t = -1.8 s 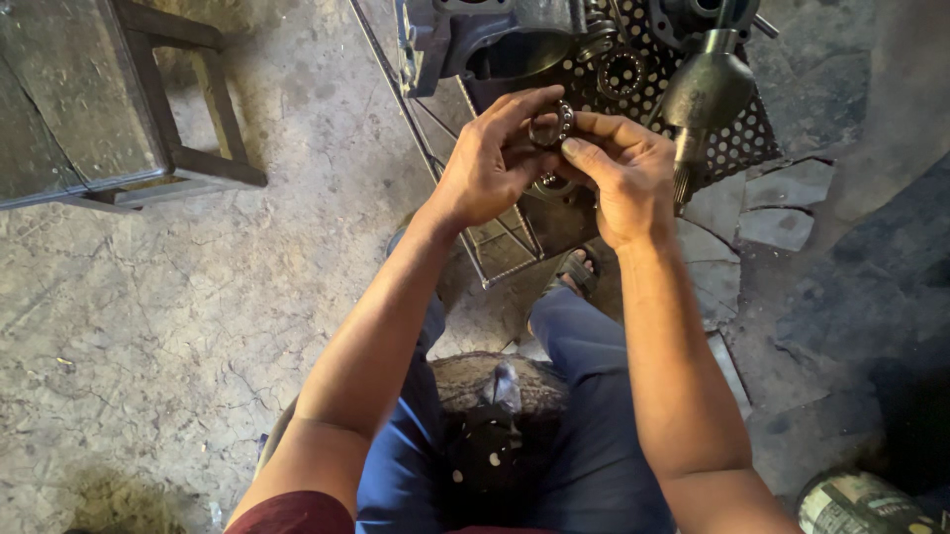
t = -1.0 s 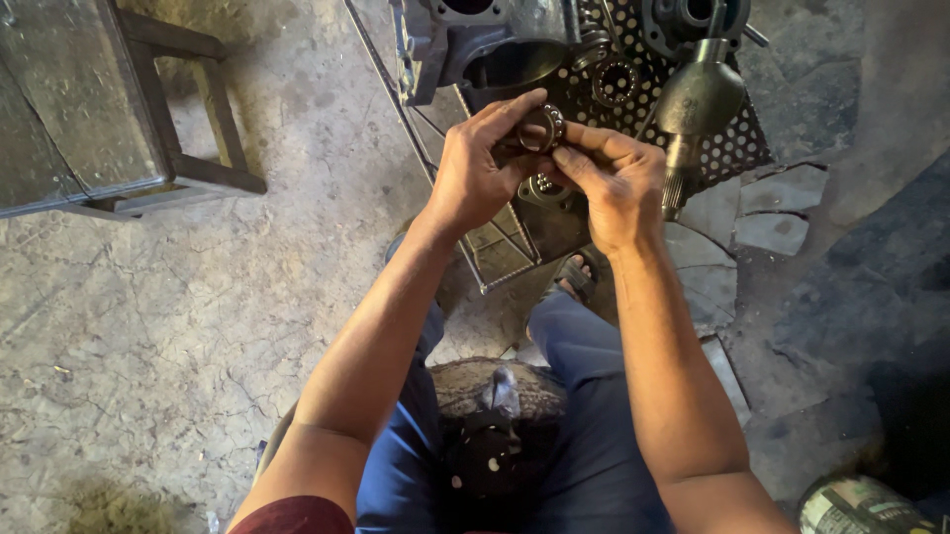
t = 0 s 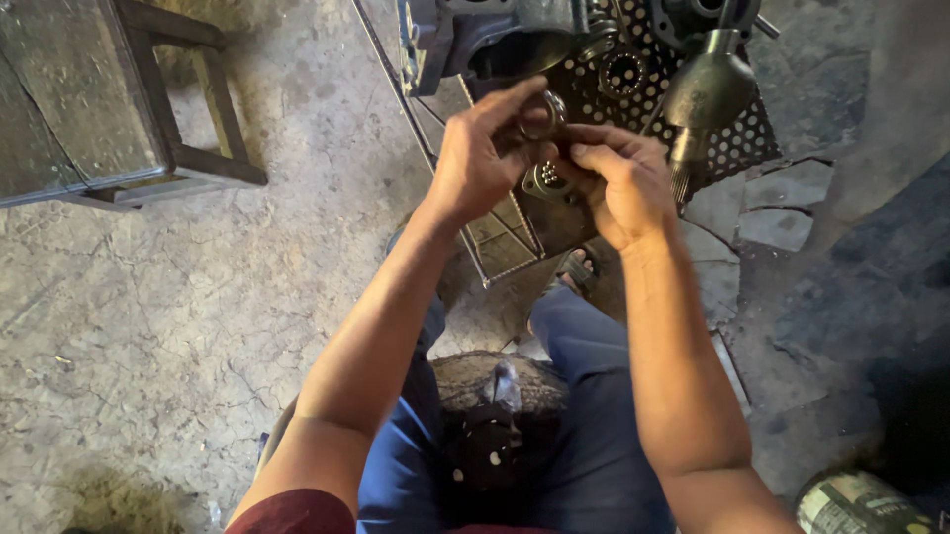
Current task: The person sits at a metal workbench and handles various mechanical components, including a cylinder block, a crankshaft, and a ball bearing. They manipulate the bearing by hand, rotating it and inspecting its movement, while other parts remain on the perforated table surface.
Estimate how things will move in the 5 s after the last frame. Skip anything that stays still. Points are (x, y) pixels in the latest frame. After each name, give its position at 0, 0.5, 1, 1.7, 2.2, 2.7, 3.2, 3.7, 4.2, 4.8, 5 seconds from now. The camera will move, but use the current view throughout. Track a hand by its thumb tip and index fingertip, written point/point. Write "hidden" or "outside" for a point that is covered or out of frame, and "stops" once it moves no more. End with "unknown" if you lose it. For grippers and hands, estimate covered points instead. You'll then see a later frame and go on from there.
left hand: (546, 149)/(542, 76) (551, 145)/(542, 73) (552, 157)/(561, 79) (545, 158)/(558, 89) (554, 154)/(549, 78) (556, 152)/(549, 78) (548, 156)/(559, 90) (550, 156)/(548, 87) stops
right hand: (581, 146)/(568, 129) (566, 173)/(566, 151) (579, 139)/(571, 118) (572, 144)/(564, 128) (584, 155)/(574, 135) (576, 172)/(571, 155) (584, 141)/(571, 122) (570, 144)/(570, 127) stops

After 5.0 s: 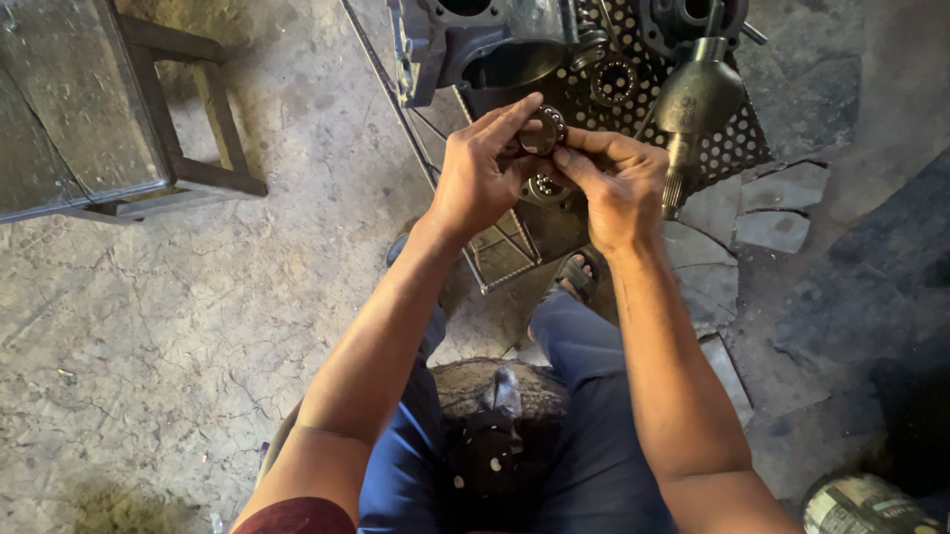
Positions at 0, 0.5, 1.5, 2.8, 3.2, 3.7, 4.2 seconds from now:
metal ball bearing cage ring: (540, 131) (540, 129) (545, 133) (487, 91) (490, 92) (438, 119) (448, 183)
left hand: (539, 159)/(535, 89) (541, 159)/(537, 88) (542, 167)/(540, 96) (501, 128)/(478, 56) (500, 125)/(487, 75) (457, 149)/(439, 120) (465, 200)/(444, 172)
right hand: (561, 152)/(562, 132) (562, 150)/(564, 131) (571, 156)/(558, 132) (685, 107)/(685, 99) (792, 94)/(776, 107) (641, 203)/(630, 206) (587, 203)/(588, 207)

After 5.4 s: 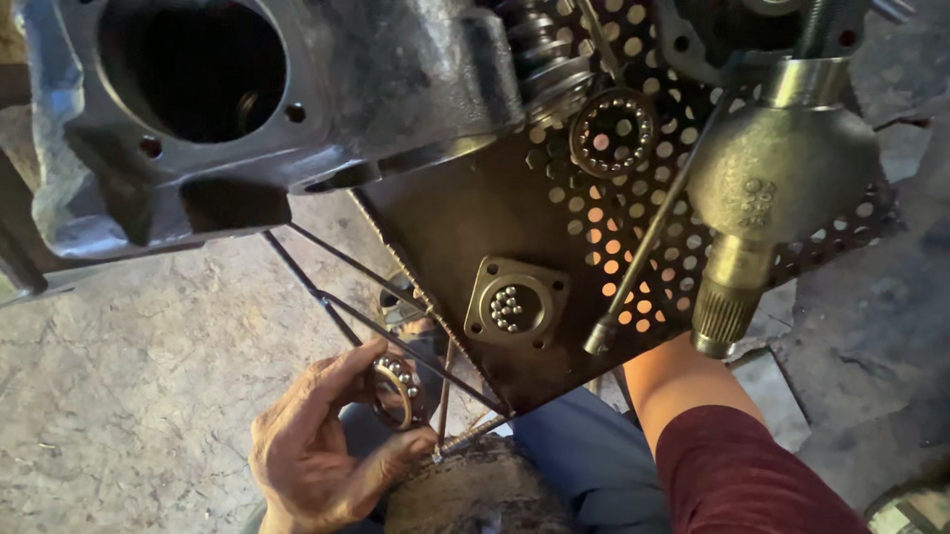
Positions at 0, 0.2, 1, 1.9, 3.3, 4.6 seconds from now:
metal ball bearing cage ring: (393, 392) (394, 380) (430, 176) (501, 144) (514, 161) (508, 174)
left hand: (430, 437)/(374, 340) (429, 427)/(373, 331) (457, 205)/(422, 159) (521, 187)/(481, 93) (510, 169)/(511, 120) (516, 175)/(514, 145)
right hand: (584, 167)/(590, 166) (582, 167)/(590, 166) (606, 206)/(618, 202) (604, 150)/(598, 131) (551, 184)/(546, 147) (548, 192)/(537, 165)

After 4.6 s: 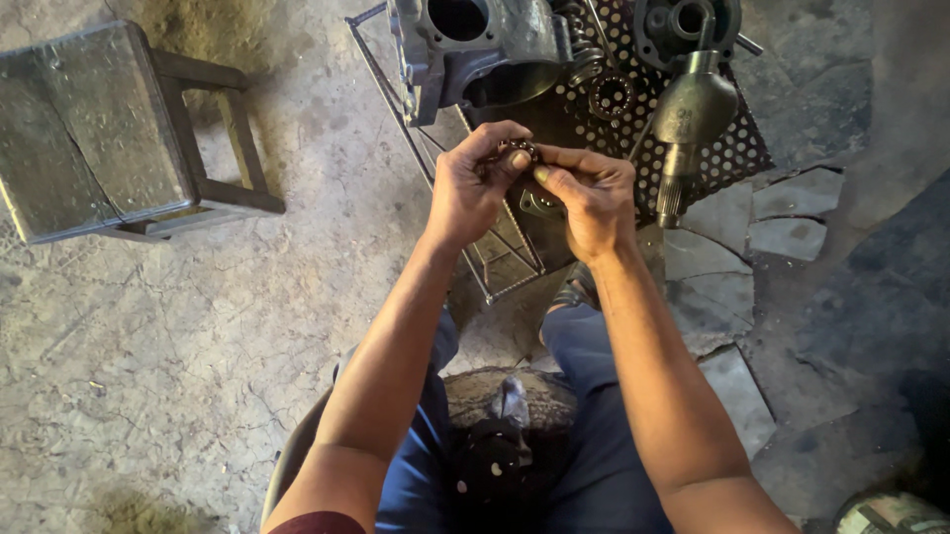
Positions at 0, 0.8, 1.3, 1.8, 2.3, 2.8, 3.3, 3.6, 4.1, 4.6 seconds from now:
metal ball bearing cage ring: (518, 156) (514, 159) (510, 147) (520, 141) (540, 154) (536, 148) (535, 154) (535, 156) (537, 158) (526, 138)
left hand: (524, 156)/(524, 136) (525, 157)/(522, 137) (519, 142)/(515, 124) (517, 148)/(516, 107) (530, 147)/(528, 124) (543, 186)/(540, 110) (539, 186)/(540, 120) (537, 187)/(539, 121) (537, 187)/(541, 121) (529, 171)/(529, 103)
right hand: (545, 169)/(538, 151) (543, 173)/(531, 156) (585, 148)/(580, 132) (568, 181)/(562, 166) (575, 160)/(570, 134) (562, 161)/(558, 131) (559, 166)/(553, 140) (558, 167)/(551, 141) (560, 172)/(552, 143) (574, 194)/(575, 178)

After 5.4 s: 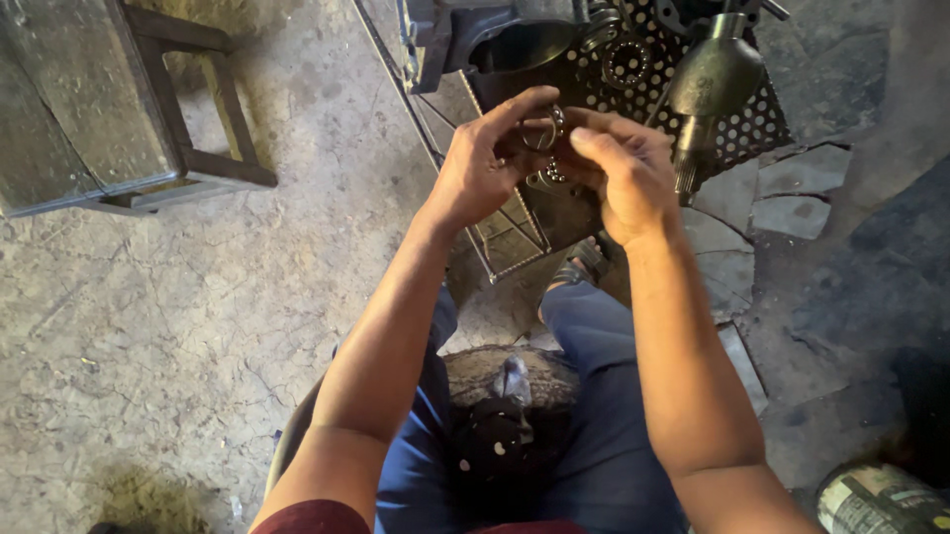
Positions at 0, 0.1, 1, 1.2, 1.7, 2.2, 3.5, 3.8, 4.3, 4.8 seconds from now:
metal ball bearing cage ring: (543, 128) (544, 130) (539, 125) (538, 125) (539, 136) (528, 126) (532, 135) (539, 142) (524, 127) (540, 139)
left hand: (541, 162)/(549, 87) (541, 163)/(549, 85) (541, 147)/(541, 89) (540, 147)/(541, 89) (539, 148)/(542, 98) (521, 121)/(528, 94) (528, 124)/(536, 99) (530, 131)/(539, 104) (525, 115)/(531, 91) (537, 129)/(546, 106)
right hand: (582, 137)/(566, 116) (572, 140)/(554, 120) (557, 146)/(550, 122) (558, 146)/(549, 122) (565, 156)/(547, 134) (574, 175)/(574, 154) (551, 152)/(542, 131) (556, 154)/(541, 137) (584, 154)/(592, 139) (576, 148)/(570, 140)

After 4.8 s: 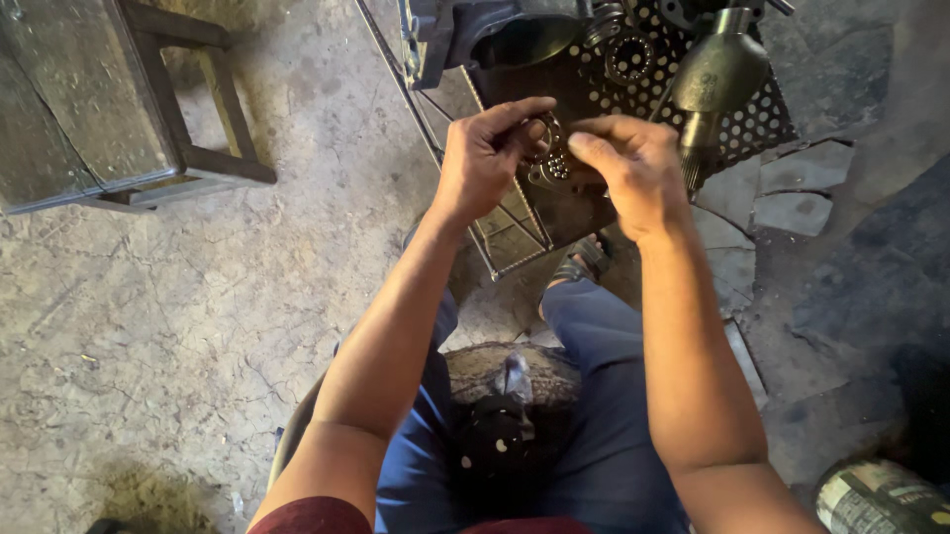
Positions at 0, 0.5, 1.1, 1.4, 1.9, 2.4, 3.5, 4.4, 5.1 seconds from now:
metal ball bearing cage ring: (542, 135) (546, 119) (541, 119) (540, 122) (542, 123) (528, 104) (509, 196) (506, 275) (490, 277)
dark rag with white spots: (494, 436) (494, 436) (494, 436) (494, 436) (494, 436) (494, 436) (484, 450) outside outside
left hand: (539, 124)/(548, 101) (549, 152)/(554, 75) (547, 151)/(552, 81) (546, 151)/(551, 86) (537, 151)/(551, 88) (550, 139)/(534, 67) (451, 167)/(534, 171) (428, 268)/(519, 215) (416, 285)/(516, 217)
right hand: (578, 143)/(573, 136) (570, 133)/(558, 120) (565, 133)/(554, 119) (564, 135)/(554, 119) (565, 139)/(550, 122) (594, 145)/(592, 128) (500, 419)/(502, 399) (695, 441)/(683, 415) (566, 436)/(561, 420)

